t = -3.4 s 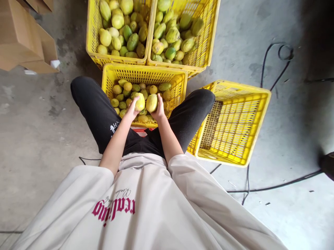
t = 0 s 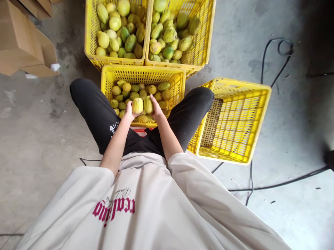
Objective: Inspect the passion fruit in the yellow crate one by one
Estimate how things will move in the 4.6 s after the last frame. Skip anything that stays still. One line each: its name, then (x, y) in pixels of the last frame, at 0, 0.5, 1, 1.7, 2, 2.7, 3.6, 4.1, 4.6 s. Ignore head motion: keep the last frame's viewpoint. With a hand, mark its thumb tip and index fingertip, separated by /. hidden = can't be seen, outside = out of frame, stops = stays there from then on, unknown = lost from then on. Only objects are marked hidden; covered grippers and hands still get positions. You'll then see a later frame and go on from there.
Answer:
large yellow passion fruit: (137, 106) (138, 106) (137, 105) (137, 107) (135, 103) (116, 24) stops
yellow-green passion fruit: (149, 105) (148, 106) (147, 106) (147, 108) (151, 102) (158, 14) stops
small bright yellow passion fruit: (127, 87) (127, 87) (127, 87) (127, 87) (127, 87) (127, 87) (129, 84) (129, 86) (131, 93)
left hand: (132, 99)/(136, 99) (138, 96)/(139, 100) (140, 97)/(138, 99) (133, 100)/(137, 101) (131, 86)/(136, 91) (140, 117)/(139, 114) (134, 91)/(131, 86) (134, 95)/(132, 89) (134, 94)/(129, 93)
right hand: (147, 91)/(146, 98) (148, 90)/(145, 99) (146, 94)/(146, 100) (144, 99)/(145, 102) (150, 90)/(153, 93) (147, 105)/(148, 107) (151, 95)/(155, 91) (137, 98)/(142, 96) (139, 93)/(148, 90)

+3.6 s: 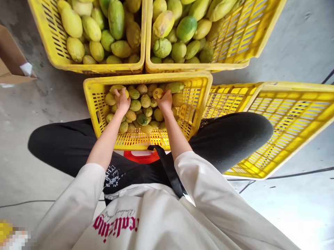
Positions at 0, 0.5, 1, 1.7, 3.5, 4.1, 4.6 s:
small bright yellow passion fruit: (124, 94) (124, 97) (127, 112) (129, 158) hidden (135, 143) (133, 143)
greenish oval passion fruit: (146, 101) (146, 100) (145, 102) (161, 137) (155, 131) stops
left hand: (132, 96)/(128, 90) (133, 101)/(129, 95) (133, 105)/(126, 104) (128, 132)/(128, 132) unknown
right hand: (155, 97)/(161, 91) (137, 101)/(143, 96) (139, 103)/(151, 96) (166, 123)/(162, 126) (160, 113)/(156, 121) (160, 113)/(154, 122) (159, 114)/(157, 121)

